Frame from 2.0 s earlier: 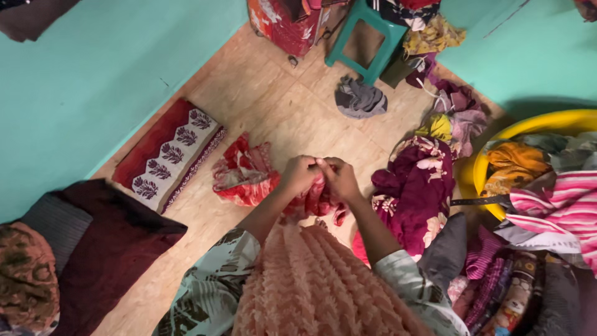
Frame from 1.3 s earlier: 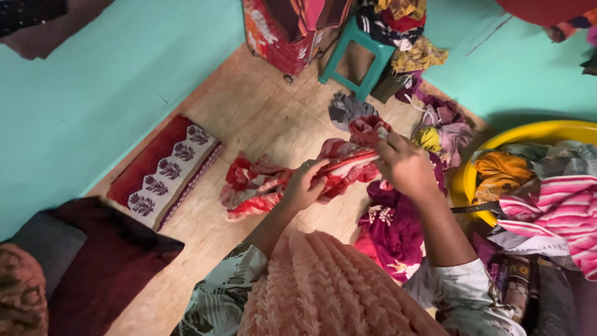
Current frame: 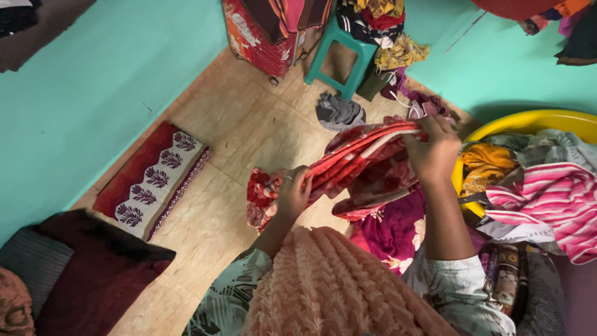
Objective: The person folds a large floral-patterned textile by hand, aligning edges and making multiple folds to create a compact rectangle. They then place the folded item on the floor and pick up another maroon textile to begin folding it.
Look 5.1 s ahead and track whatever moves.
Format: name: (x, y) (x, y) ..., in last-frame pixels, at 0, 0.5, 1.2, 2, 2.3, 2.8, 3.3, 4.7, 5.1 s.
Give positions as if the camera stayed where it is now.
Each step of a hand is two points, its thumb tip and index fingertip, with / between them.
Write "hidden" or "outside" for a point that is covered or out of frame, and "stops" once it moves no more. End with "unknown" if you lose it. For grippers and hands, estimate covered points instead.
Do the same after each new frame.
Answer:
red and white rose-patterned cloth: (354, 168) (354, 166) (343, 167) (350, 174) (344, 177) (319, 185) (307, 184) (312, 190) (311, 201)
left hand: (311, 175)/(308, 169) (311, 173)/(307, 170) (337, 181)/(314, 162) (311, 184)/(304, 167) (290, 184)/(290, 177) (270, 180)/(267, 168) (244, 164)/(243, 162) (218, 112)/(215, 113) (232, 136)/(232, 135)
right hand: (411, 134)/(418, 123) (407, 131)/(413, 122) (387, 134)/(393, 124) (394, 137)/(401, 127) (384, 145)/(392, 135) (368, 147)/(378, 143) (373, 162)/(373, 146) (413, 179)/(426, 176) (411, 195)/(404, 189)

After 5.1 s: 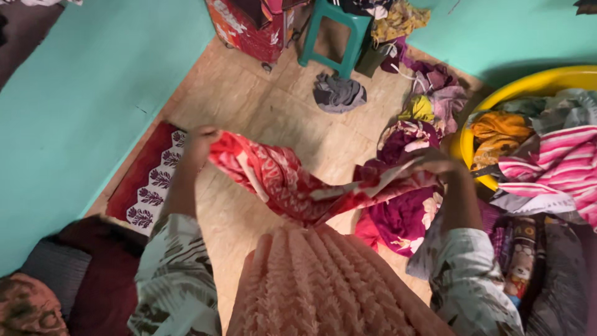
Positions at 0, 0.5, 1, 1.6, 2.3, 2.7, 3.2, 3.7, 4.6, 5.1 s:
red and white rose-patterned cloth: (308, 191) (306, 176) (314, 186) (304, 161) (310, 189) (327, 164) (334, 147) (337, 152) (350, 162) (339, 168)
left hand: (221, 135)/(221, 134) (140, 142)/(139, 150) (177, 152)/(175, 156) (297, 152)/(294, 153) (323, 150)/(322, 148) (326, 145)/(323, 134) (313, 162)/(309, 150) (338, 184)/(325, 156) (321, 170)/(317, 147) (306, 171)/(300, 160)
right hand: (410, 174)/(402, 169) (481, 170)/(486, 177) (458, 167)/(458, 167) (332, 156)/(335, 151) (324, 151)/(324, 148) (348, 128)/(344, 117) (373, 103)/(376, 96) (378, 113)/(380, 108) (393, 126)/(395, 113) (379, 132)/(379, 124)

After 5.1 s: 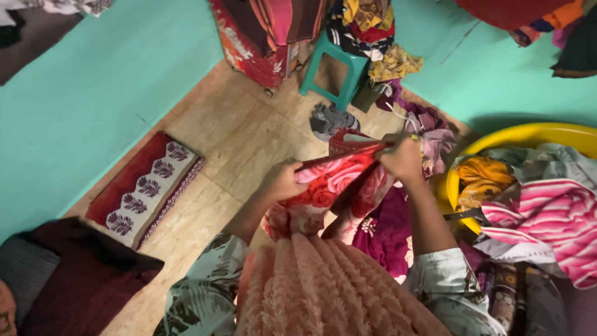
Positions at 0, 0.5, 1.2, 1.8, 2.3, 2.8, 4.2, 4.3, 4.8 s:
red and white rose-patterned cloth: (338, 184) (344, 183) (328, 185) (303, 174) (328, 174) (346, 169) (343, 178) (341, 180) (334, 188)
left hand: (306, 184)/(301, 173) (316, 188)/(311, 174) (286, 161)/(287, 158) (268, 200)/(269, 193) (305, 212)/(303, 207) (330, 207)/(326, 196) (331, 182)/(319, 168) (328, 183)/(318, 173) (300, 188)/(300, 181)
right hand: (380, 153)/(381, 146) (378, 157)/(378, 149) (379, 156)/(381, 148) (340, 147)/(341, 135) (359, 147)/(366, 149) (381, 149)/(383, 147) (391, 145)/(391, 142) (395, 143)/(396, 142) (380, 146)/(381, 139)

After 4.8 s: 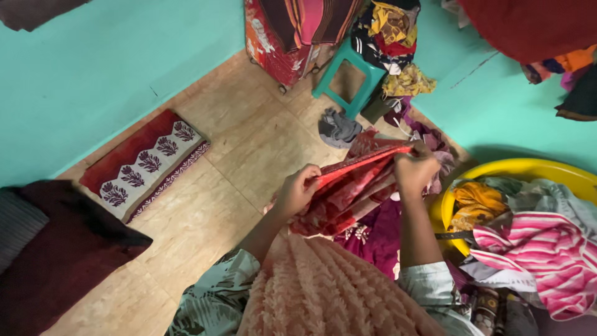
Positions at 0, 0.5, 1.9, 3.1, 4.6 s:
red and white rose-patterned cloth: (353, 185) (347, 180) (340, 194) (345, 189) (309, 205)
left hand: (319, 180)/(320, 173) (337, 194)/(326, 180) (309, 199)/(308, 196) (315, 200)/(314, 196) (324, 181)/(325, 177)
right hand: (405, 151)/(406, 144) (390, 151)/(391, 141) (383, 167)/(387, 166) (379, 167)/(383, 159) (322, 185)/(319, 173)

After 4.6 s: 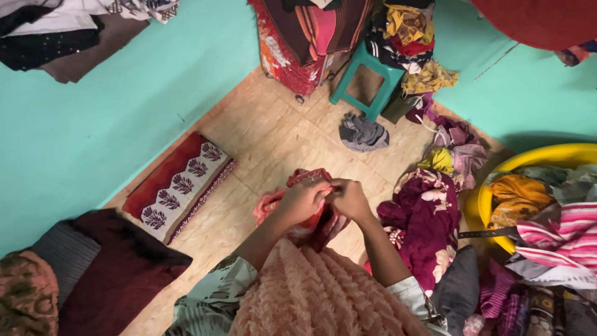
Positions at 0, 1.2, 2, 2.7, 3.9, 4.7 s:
red and white rose-patterned cloth: (315, 217) (344, 184) (344, 188) (344, 197) (338, 194) (330, 196)
left hand: (328, 192)/(329, 188) (320, 207)/(322, 201) (316, 196)/(312, 182) (334, 175)/(306, 165) (321, 175)/(308, 159) (313, 194)/(305, 181)
right hand: (327, 196)/(324, 184) (400, 149)/(404, 142) (382, 153)/(386, 146) (369, 169)/(375, 163) (368, 171)/(374, 160) (352, 173)/(357, 160)

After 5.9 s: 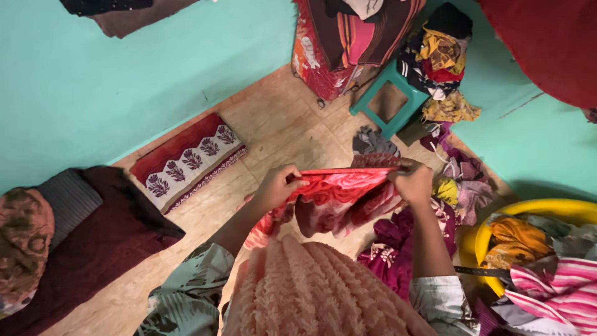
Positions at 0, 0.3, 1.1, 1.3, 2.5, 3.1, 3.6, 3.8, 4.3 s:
red and white rose-patterned cloth: (338, 196) (335, 204) (325, 219) (323, 222) (364, 186) (348, 190) (352, 191) (351, 192) (354, 201)
left hand: (306, 182)/(298, 178) (299, 181)/(299, 175) (337, 187)/(334, 185) (338, 194)/(338, 188) (321, 189)/(326, 181) (325, 189)/(318, 178) (329, 185)/(320, 158) (327, 186)/(321, 158) (318, 189)/(321, 173)
right hand: (392, 172)/(397, 165) (388, 183)/(391, 177) (353, 201)/(353, 181) (338, 196)/(339, 185) (412, 168)/(413, 157) (395, 172)/(398, 157) (401, 175)/(403, 164) (401, 175)/(404, 165) (402, 179)/(406, 171)

